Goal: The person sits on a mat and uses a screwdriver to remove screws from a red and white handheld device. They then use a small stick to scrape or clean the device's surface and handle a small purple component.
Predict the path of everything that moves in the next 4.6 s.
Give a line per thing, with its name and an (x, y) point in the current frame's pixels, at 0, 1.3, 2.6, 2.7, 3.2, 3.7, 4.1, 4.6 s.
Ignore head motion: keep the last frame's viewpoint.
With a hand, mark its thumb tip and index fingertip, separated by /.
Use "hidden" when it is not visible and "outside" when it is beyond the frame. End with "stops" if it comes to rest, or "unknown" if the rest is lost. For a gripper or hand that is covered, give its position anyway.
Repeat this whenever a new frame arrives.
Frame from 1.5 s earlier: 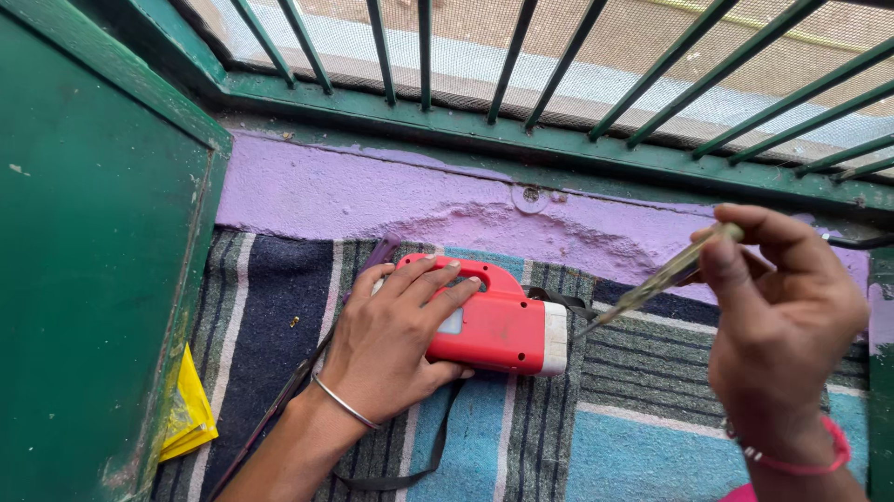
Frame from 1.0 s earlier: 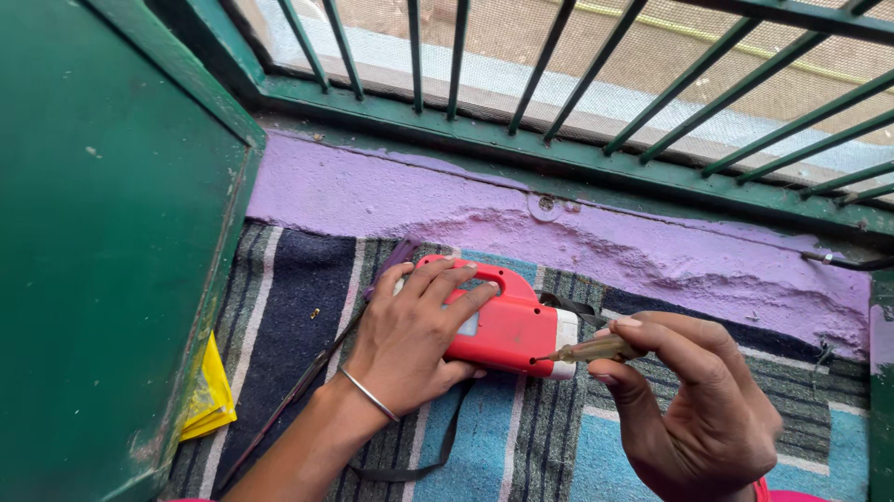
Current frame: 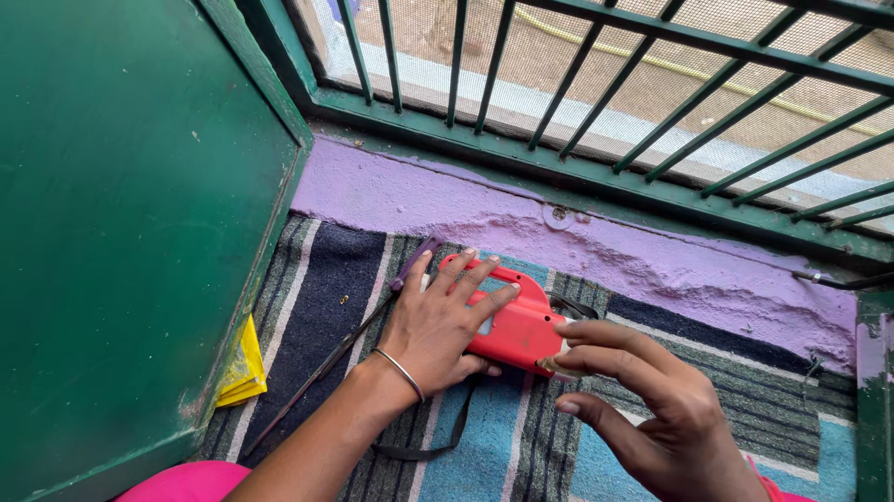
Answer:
red and white handheld torch: (503, 323) (508, 321) (500, 358) (487, 366) (504, 425) (491, 385) (485, 359) (484, 384)
clear green tester screwdriver: (559, 363) (658, 311) (633, 309) stops
left hand: (486, 374)/(516, 284) (511, 372)/(514, 284) (439, 407)/(443, 290) (433, 427)/(442, 324) (438, 468)/(436, 403) (467, 413)/(480, 328) (488, 328)/(469, 316) (480, 354)/(489, 362)
right hand: (573, 398)/(567, 367) (683, 275)/(687, 266) (534, 401)/(550, 309) (534, 395)/(535, 349) (554, 447)/(561, 396) (536, 374)/(560, 353) (545, 367)/(555, 304) (531, 397)/(538, 319)

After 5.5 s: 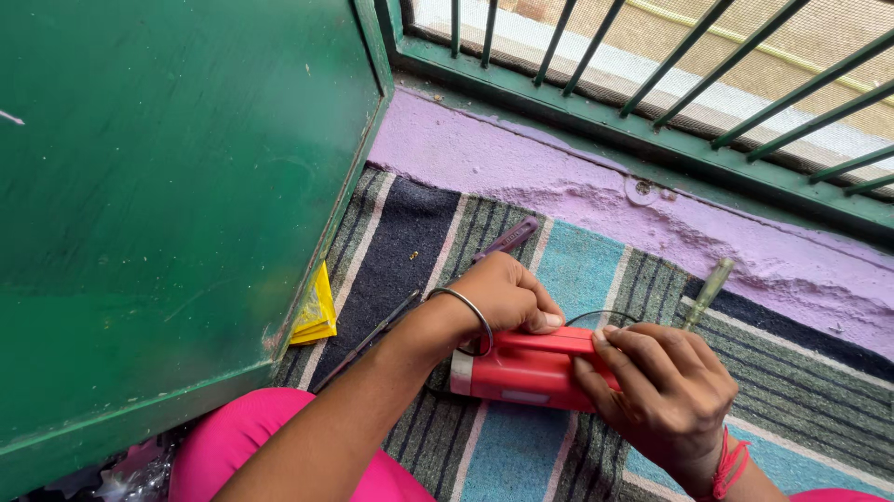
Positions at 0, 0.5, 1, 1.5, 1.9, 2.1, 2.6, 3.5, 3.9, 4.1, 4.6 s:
red and white handheld torch: (538, 368) (581, 364) (586, 349) (653, 416) (622, 393) (608, 364) (587, 308) (574, 295) (548, 333) (548, 332) (551, 342)
left hand: (555, 326)/(560, 317) (497, 345)/(509, 264) (594, 427)/(600, 283) (655, 424)/(657, 362) (627, 303)/(610, 273) (629, 424)/(582, 280) (557, 372)/(556, 265) (491, 334)/(497, 245) (491, 296)/(492, 246) (490, 288)/(496, 259) (485, 305)/(472, 299)
right hand: (583, 354)/(601, 335) (622, 333)/(618, 309) (629, 354)/(624, 321) (651, 491)/(659, 341) (721, 356)/(676, 306) (696, 334)/(648, 307) (650, 337)/(678, 280) (633, 325)/(667, 251) (621, 355)/(619, 326) (619, 358)/(624, 333) (614, 358)/(604, 311)

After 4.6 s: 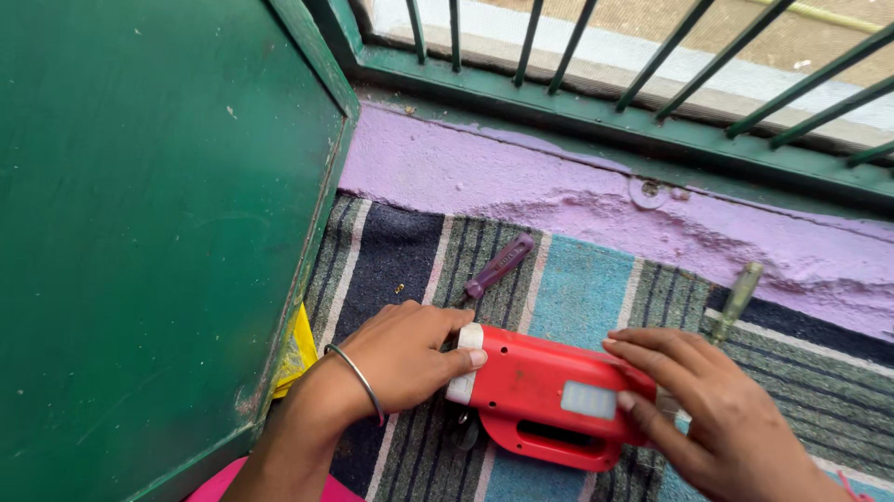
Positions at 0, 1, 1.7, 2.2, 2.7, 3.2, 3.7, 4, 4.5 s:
red and white handheld torch: (556, 392) (546, 434) (557, 431) (598, 400) (598, 400) (597, 411) (591, 417) (588, 422) (578, 432)
purple-handled screwdriver: (481, 283) (481, 283) (481, 283) (502, 233) (695, 440) (657, 484) outside outside (582, 472)
left hand: (478, 357)/(466, 346) (469, 381)/(468, 383) (444, 330)/(422, 337) (454, 287)/(453, 290) (510, 390)/(537, 324) (506, 466)/(538, 378) stops
right hand: (629, 404)/(614, 348) (603, 463)/(570, 382) (620, 440)/(581, 376) (629, 384)/(636, 303) (799, 401)/(838, 366) (729, 436)/(765, 409) (635, 459)/(682, 438) (619, 476)/(664, 452) (568, 446)/(602, 396)

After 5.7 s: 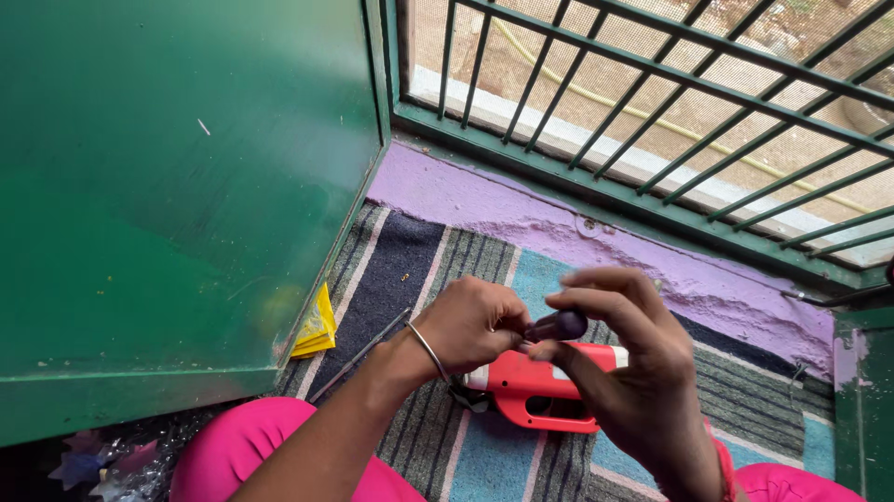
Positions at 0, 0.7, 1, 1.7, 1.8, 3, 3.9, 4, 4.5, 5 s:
red and white handheld torch: (542, 378) (551, 356) (559, 355) (573, 351) stops
purple-handled screwdriver: (548, 329) (560, 297) (581, 276) (581, 266) (583, 268) (595, 254) (586, 246) (584, 251) (599, 238) (593, 242)
left hand: (520, 334)/(531, 325) (480, 344)/(504, 300) (492, 323)/(493, 290) (572, 287)/(588, 254) (570, 285)/(587, 260) (603, 277)/(601, 248) (594, 262)/(577, 241) (593, 262)/(572, 248) (607, 257)/(604, 229) (600, 261)/(588, 241)
right hand: (541, 350)/(558, 298) (578, 311)/(584, 277) (602, 274)/(607, 239) (613, 261)/(613, 229) (611, 261)/(619, 223) (604, 263)/(612, 215) (605, 256)/(614, 232) (600, 266)/(604, 232) (612, 254)/(621, 235) (610, 256)/(618, 222)

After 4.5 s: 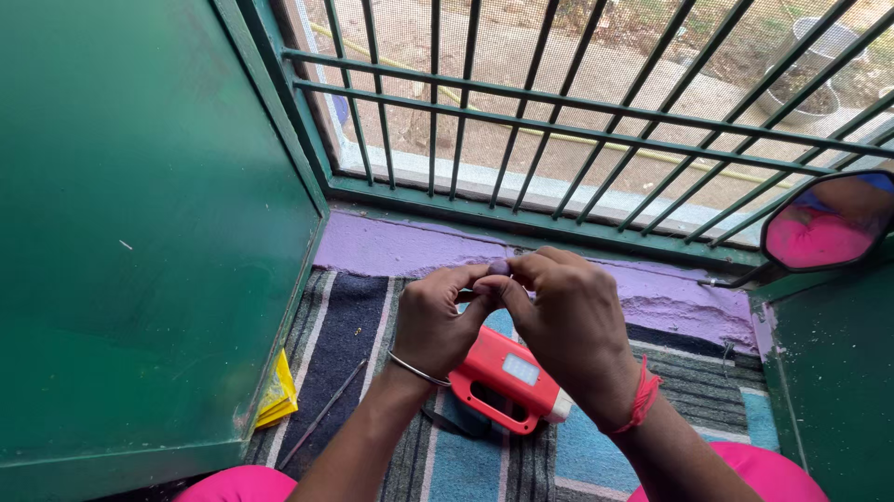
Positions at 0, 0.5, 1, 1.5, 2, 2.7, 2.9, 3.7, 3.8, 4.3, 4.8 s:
purple-handled screwdriver: (497, 272) (495, 276) (485, 293) (494, 273) (496, 276) (497, 270) (503, 272) (491, 275) (487, 276) (490, 286) (498, 285)
left hand: (501, 287)/(495, 265) (502, 291)/(491, 275) (492, 295)/(497, 270) (500, 288)/(481, 274) (490, 290)/(494, 268) (500, 289)/(495, 267) (508, 278)/(488, 278) (513, 299)/(510, 243) (503, 285)/(503, 269) (495, 299)/(501, 262) (498, 288)/(488, 275)
right hand: (500, 285)/(505, 268) (494, 287)/(495, 259) (491, 290)/(476, 268) (477, 285)/(499, 272) (487, 287)/(500, 253) (494, 277)/(502, 256) (498, 283)/(512, 277) (499, 274)/(491, 257) (498, 275)/(490, 254) (495, 283)/(486, 262) (506, 283)/(500, 258)

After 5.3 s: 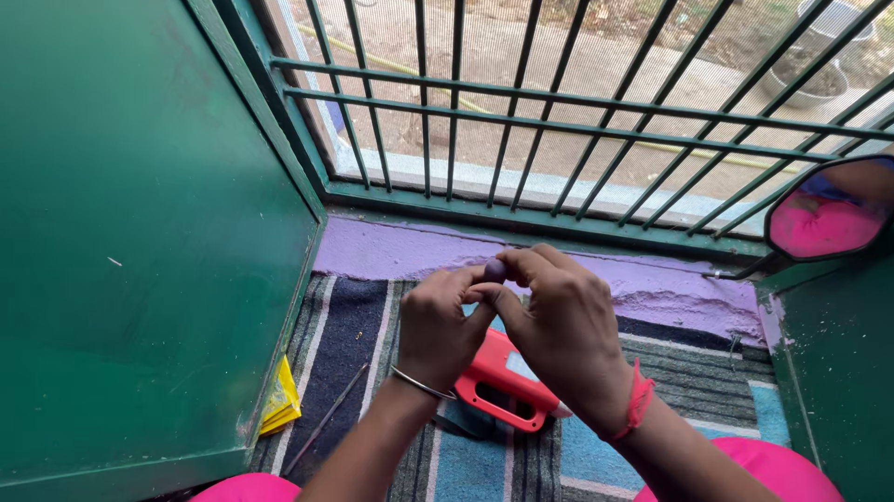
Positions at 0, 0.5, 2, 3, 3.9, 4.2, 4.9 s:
red and white handheld torch: (504, 374) (504, 374) (504, 374) (504, 374) (504, 374) (486, 392) (471, 392)
purple-handled screwdriver: (493, 273) (495, 286) (472, 310) (472, 310) (472, 310) (456, 334) (444, 355)
left hand: (495, 289)/(488, 272) (501, 296)/(504, 281) (400, 229)/(454, 194) (439, 260)/(470, 208) (468, 347)/(443, 290) (474, 405)/(464, 346) (472, 408)/(466, 348)
right hand: (491, 287)/(497, 264) (506, 293)/(485, 255) (582, 215)/(560, 173) (547, 243)/(507, 211) (514, 231)/(502, 201) (451, 342)/(450, 316) (463, 364)/(461, 336)

